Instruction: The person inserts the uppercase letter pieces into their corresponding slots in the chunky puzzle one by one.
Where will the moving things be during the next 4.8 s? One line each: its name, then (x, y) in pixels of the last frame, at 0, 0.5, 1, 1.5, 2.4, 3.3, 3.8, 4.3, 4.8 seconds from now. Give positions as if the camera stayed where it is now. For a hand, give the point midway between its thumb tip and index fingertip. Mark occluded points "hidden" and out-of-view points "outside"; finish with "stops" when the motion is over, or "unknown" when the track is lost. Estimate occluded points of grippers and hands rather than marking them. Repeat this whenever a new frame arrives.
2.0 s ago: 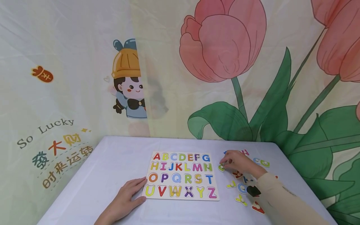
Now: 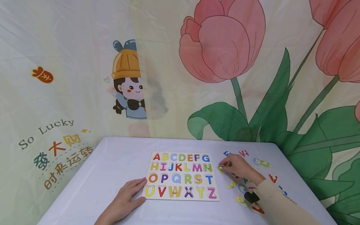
green letter R piece: (221, 167) (221, 169) (211, 169) (193, 178) (187, 178) stops
right hand: (219, 168) (220, 169) (209, 170) (190, 177) (185, 179) (215, 166) (231, 155) stops

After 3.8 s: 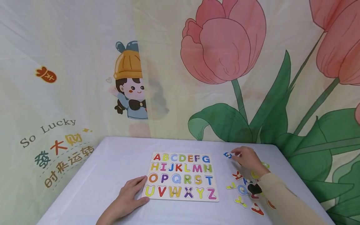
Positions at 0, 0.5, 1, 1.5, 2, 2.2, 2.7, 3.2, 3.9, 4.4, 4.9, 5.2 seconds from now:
blue letter G piece: (228, 155) (227, 154) (228, 154) (227, 157) (227, 159) (227, 159) (226, 160) (223, 159) (207, 158) stops
right hand: (231, 156) (229, 156) (229, 156) (226, 157) (225, 160) (225, 159) (226, 161) (222, 159) (206, 157) stops

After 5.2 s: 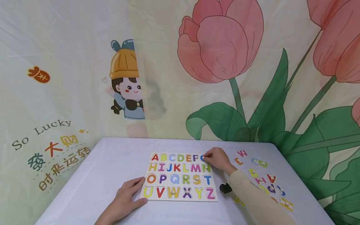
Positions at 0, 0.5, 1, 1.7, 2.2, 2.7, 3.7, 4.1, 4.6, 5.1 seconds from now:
orange letter E piece: (238, 161) (238, 161) (238, 161) (238, 161) (236, 161) (217, 158) (190, 157) stops
right hand: (202, 159) (209, 156) (235, 158) (238, 162) (236, 161) (217, 158) (189, 158) (187, 158) (187, 158) (191, 156)

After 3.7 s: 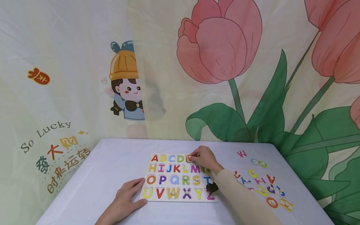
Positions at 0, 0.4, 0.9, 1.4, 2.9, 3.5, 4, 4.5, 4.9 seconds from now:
right hand: (188, 158) (187, 159) (186, 159) (191, 156) (243, 155) (238, 156) stops

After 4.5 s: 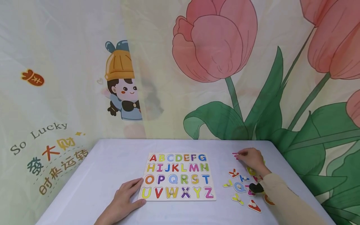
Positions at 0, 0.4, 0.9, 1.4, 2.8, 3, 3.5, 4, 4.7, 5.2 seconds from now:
pink letter M piece: (236, 156) (236, 156) (235, 156) (222, 159) (193, 167) stops
right hand: (237, 156) (238, 156) (235, 155) (221, 159) (192, 167) (191, 167) (195, 165) (225, 170) (233, 175) (233, 175)

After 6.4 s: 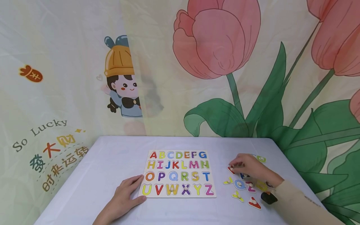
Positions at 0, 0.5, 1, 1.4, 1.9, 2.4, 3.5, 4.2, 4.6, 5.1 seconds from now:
red letter K piece: (232, 169) (232, 170) (225, 169) (203, 167) (182, 164) (176, 164) stops
right hand: (229, 170) (229, 171) (222, 169) (200, 167) (178, 164) (173, 164) (171, 165) (201, 167) (228, 178) (237, 186)

